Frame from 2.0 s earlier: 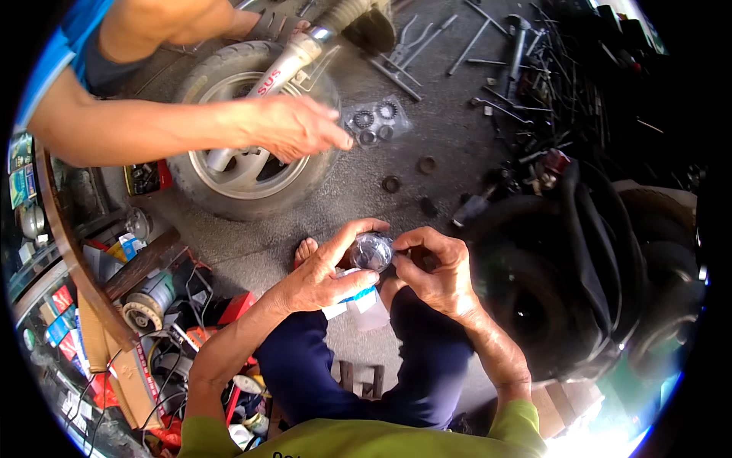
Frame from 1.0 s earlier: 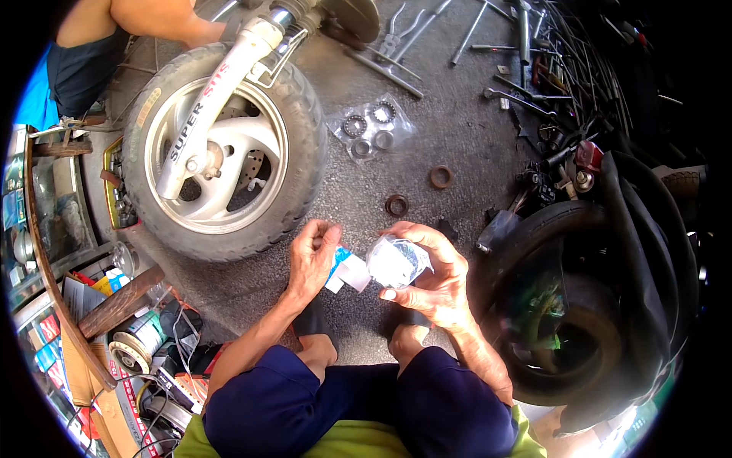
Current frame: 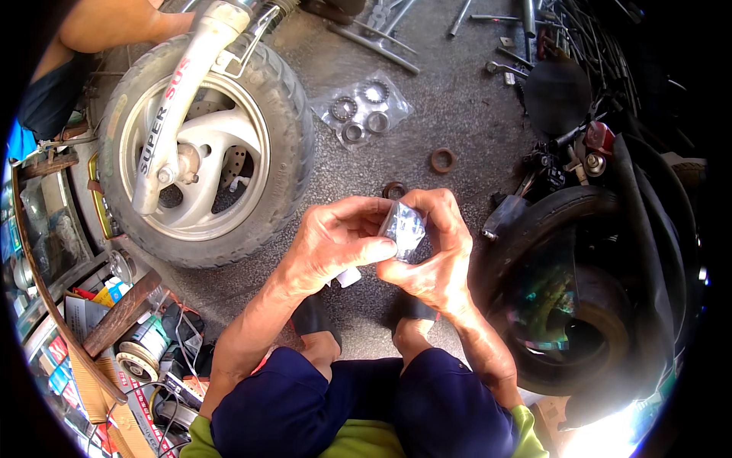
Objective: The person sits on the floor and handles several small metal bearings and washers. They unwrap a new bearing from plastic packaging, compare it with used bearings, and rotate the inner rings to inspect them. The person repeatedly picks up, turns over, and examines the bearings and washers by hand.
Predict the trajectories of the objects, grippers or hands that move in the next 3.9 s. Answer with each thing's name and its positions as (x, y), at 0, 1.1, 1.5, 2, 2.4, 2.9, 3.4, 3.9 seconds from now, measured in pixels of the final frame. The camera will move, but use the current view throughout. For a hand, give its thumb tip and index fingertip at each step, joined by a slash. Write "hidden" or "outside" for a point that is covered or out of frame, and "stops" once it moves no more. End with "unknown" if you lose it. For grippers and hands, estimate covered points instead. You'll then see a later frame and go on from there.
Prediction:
clear plastic bearing bag: (404, 230) (459, 221) (454, 232) (447, 247) (452, 242) (459, 236) (456, 244) (436, 242)
worn dark brown bearing race: (395, 191) (395, 191) (398, 193) (407, 211) (412, 244) (425, 250) (435, 255) (412, 245)
left hand: (386, 249)/(394, 209) (392, 224)/(389, 188) (395, 209)/(398, 188) (401, 239)/(408, 206) (408, 275)/(423, 224) (429, 285)/(418, 228) (440, 286)/(432, 249) (416, 277)/(420, 207)
right hand: (383, 255)/(401, 209) (447, 234)/(449, 213) (457, 251)/(446, 212) (430, 277)/(440, 218) (424, 269)/(447, 211) (452, 273)/(440, 208) (466, 281)/(422, 228) (436, 269)/(410, 229)

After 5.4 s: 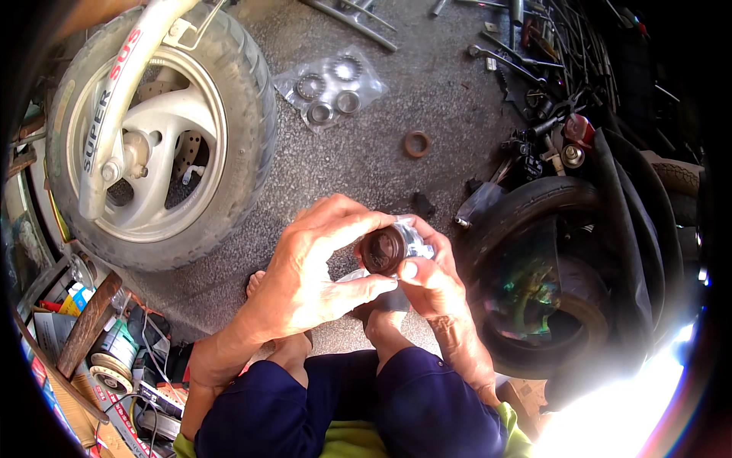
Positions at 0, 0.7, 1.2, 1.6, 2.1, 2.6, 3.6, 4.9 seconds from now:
clear plastic bearing bag: (407, 242) (398, 226) (350, 230) (358, 244) (337, 250) (328, 244) (327, 235) (321, 245)
worn dark brown bearing race: (383, 250) (325, 184) stops
left hand: (387, 291)/(390, 222) (326, 200)/(326, 166) (333, 214)/(351, 202) (316, 219)/(337, 195) (309, 265)/(324, 221) (303, 243)/(299, 232) (305, 222)/(303, 218) (303, 215)/(322, 221)
right hand: (400, 268)/(382, 225) (381, 248)/(405, 201) (373, 256)/(380, 239) (416, 213)/(408, 220) (382, 250)/(395, 227) (373, 264)/(384, 242) (364, 245)/(377, 216) (350, 257)/(352, 242)

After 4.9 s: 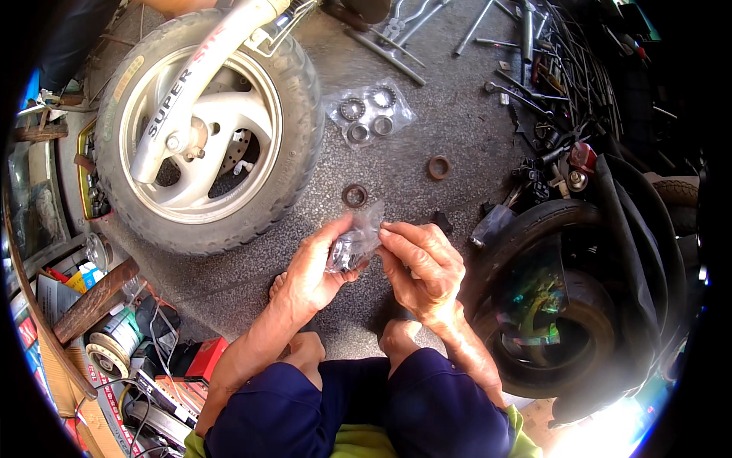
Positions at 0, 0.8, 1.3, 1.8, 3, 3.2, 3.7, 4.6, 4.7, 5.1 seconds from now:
clear plastic bearing bag: (356, 240) (361, 236) (371, 241) (365, 243) (367, 244) (363, 245) stops
left hand: (340, 216)/(354, 224) (343, 220)/(350, 220) (341, 212)/(358, 216) (329, 233)/(346, 208) (341, 232)/(347, 214) (336, 230)/(345, 219) (325, 227)/(331, 219) (299, 215)/(310, 219) (320, 223)/(323, 221) (331, 226)/(329, 222)
right hand: (381, 250)/(388, 231) (380, 252)/(390, 237) (392, 249)/(387, 247) (394, 249)/(382, 240) (358, 253)/(355, 230) (354, 255)/(353, 229) (355, 258)/(351, 232) (370, 260)/(362, 235) (367, 262)/(360, 237) (365, 263)/(356, 237)

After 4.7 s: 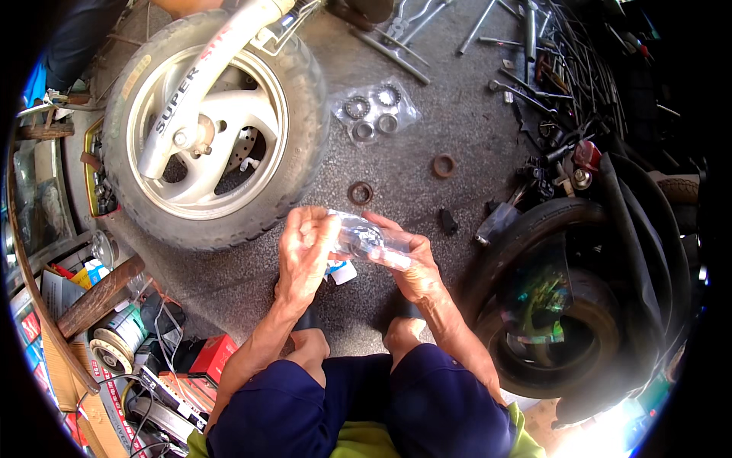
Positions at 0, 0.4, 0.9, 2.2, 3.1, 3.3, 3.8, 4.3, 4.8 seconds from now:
clear plastic bearing bag: (368, 239) (365, 241) (364, 239) (323, 232) stops
black rubber seal ring: hidden hidden hidden (351, 249) (406, 227) (412, 225) (389, 261) (369, 261) (343, 255)
small tapered roller bearing: hidden hidden hidden hidden (349, 261) (343, 262) (340, 276) (341, 275) (318, 271)
left hand: (326, 218)/(329, 216) (337, 221)/(335, 217) (322, 217)/(321, 213) (329, 210)/(368, 225) (332, 215)/(387, 234) (322, 214)/(383, 235) (330, 236)/(373, 254) (342, 250)/(370, 254) (329, 249)/(339, 247)
right hand: (373, 257)/(365, 232) (370, 258)/(362, 232) (381, 251)/(375, 238) (367, 290)/(384, 257) (421, 247)/(406, 198) (437, 239)/(409, 196) (398, 280)/(395, 244) (371, 288)/(373, 238) (366, 217)/(368, 187)

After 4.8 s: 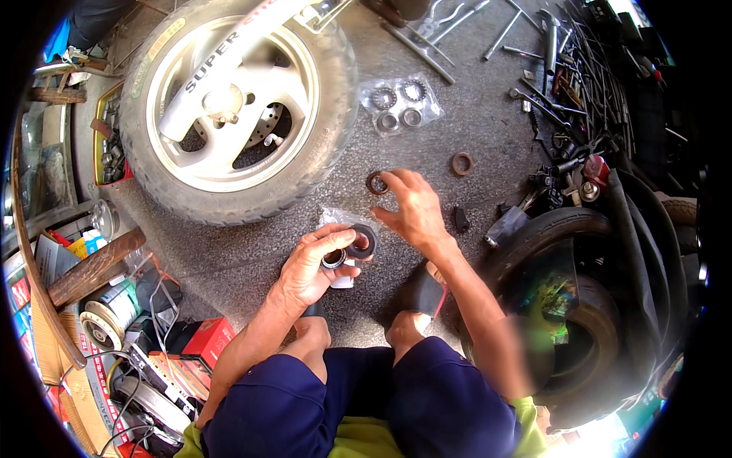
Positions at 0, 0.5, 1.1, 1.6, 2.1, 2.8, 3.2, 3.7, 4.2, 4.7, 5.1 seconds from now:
worn dark brown bearing race: (377, 182) (394, 194) (378, 234) (391, 230) (400, 227) (413, 212) (419, 205) (418, 200) (418, 194) (417, 187) (417, 187)
black rubber seal ring: (360, 242) (357, 227) (372, 233) (385, 230) (393, 227) (428, 215) (408, 205) (399, 214) hidden hidden hidden
small tapered roller bearing: (333, 255) (328, 250) (331, 251) (339, 246) (346, 250) (345, 253) (347, 244) (351, 233) (359, 233) (366, 237) (378, 234)
large tapered roller bearing: hidden hidden hidden hidden hidden hidden hidden hidden (343, 244) (350, 250) (358, 247)
shiny steel outer bearing ring: hidden hidden hidden hidden hidden hidden (343, 246) (347, 237) (350, 238) (355, 241) (370, 236)
left hand: (347, 234)/(356, 233) (340, 228)/(351, 225) (356, 242)/(367, 228) (379, 249)/(380, 243) (335, 197)/(374, 228) (333, 201)/(371, 230) (322, 197)/(371, 217) (335, 208)/(371, 207) (341, 203)/(383, 205) (343, 205)/(390, 217) (343, 195)/(396, 211)
right hand: (382, 207)/(387, 177) (387, 208)/(400, 181) (378, 254)/(387, 213) (387, 259)/(409, 199) (397, 254)/(416, 184) (445, 230)/(422, 183) (406, 221)/(414, 185) (397, 226)/(408, 196) (390, 240)/(397, 190) (379, 269)/(372, 215) (381, 266)/(381, 208)

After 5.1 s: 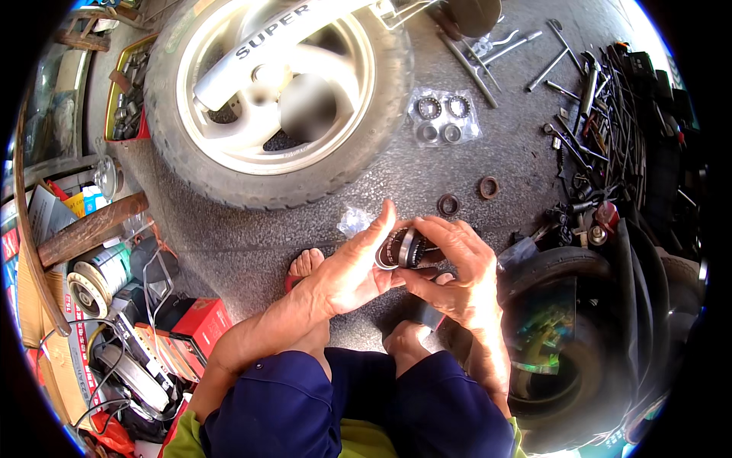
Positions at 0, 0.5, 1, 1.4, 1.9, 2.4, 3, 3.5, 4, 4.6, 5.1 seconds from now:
worn dark brown bearing race: (448, 205) (448, 205) (448, 205) (448, 205) (448, 205) (447, 206) (468, 221) (440, 255) (435, 249) (480, 242) (457, 262)
small tapered roller bearing: (412, 247) (428, 251) (430, 251) (419, 272) (390, 275) (366, 276) (372, 281) (382, 288) (382, 287) (385, 291) (381, 295)
large tapered roller bearing: (387, 255) (393, 260) (396, 261) (391, 256) (394, 253) (386, 247) (387, 245) (400, 254) (399, 252) (407, 262) (409, 259)
shiny steel outer bearing ring: (404, 248) (416, 250) (419, 249) (420, 239) (415, 242) (404, 240) (417, 249) (430, 251) (427, 248) (478, 243) (447, 260)
left hand: (383, 202)/(428, 226) (407, 224)/(430, 232) (409, 230)/(433, 237) (406, 220)/(435, 234) (394, 219)/(430, 233) (380, 216)/(417, 231) (407, 246)/(421, 229) (416, 243)/(431, 237) (419, 233)/(431, 243) (423, 226)/(440, 251) (430, 264)/(442, 257)
right hand: (408, 278)/(422, 223) (419, 272)/(434, 225) (426, 276)/(439, 234) (417, 293)/(431, 253) (381, 304)/(373, 273) (445, 222)/(453, 198) (456, 240)/(470, 209) (425, 276)/(454, 236) (421, 270)/(446, 230) (510, 247)/(468, 233) (445, 283)/(463, 238)

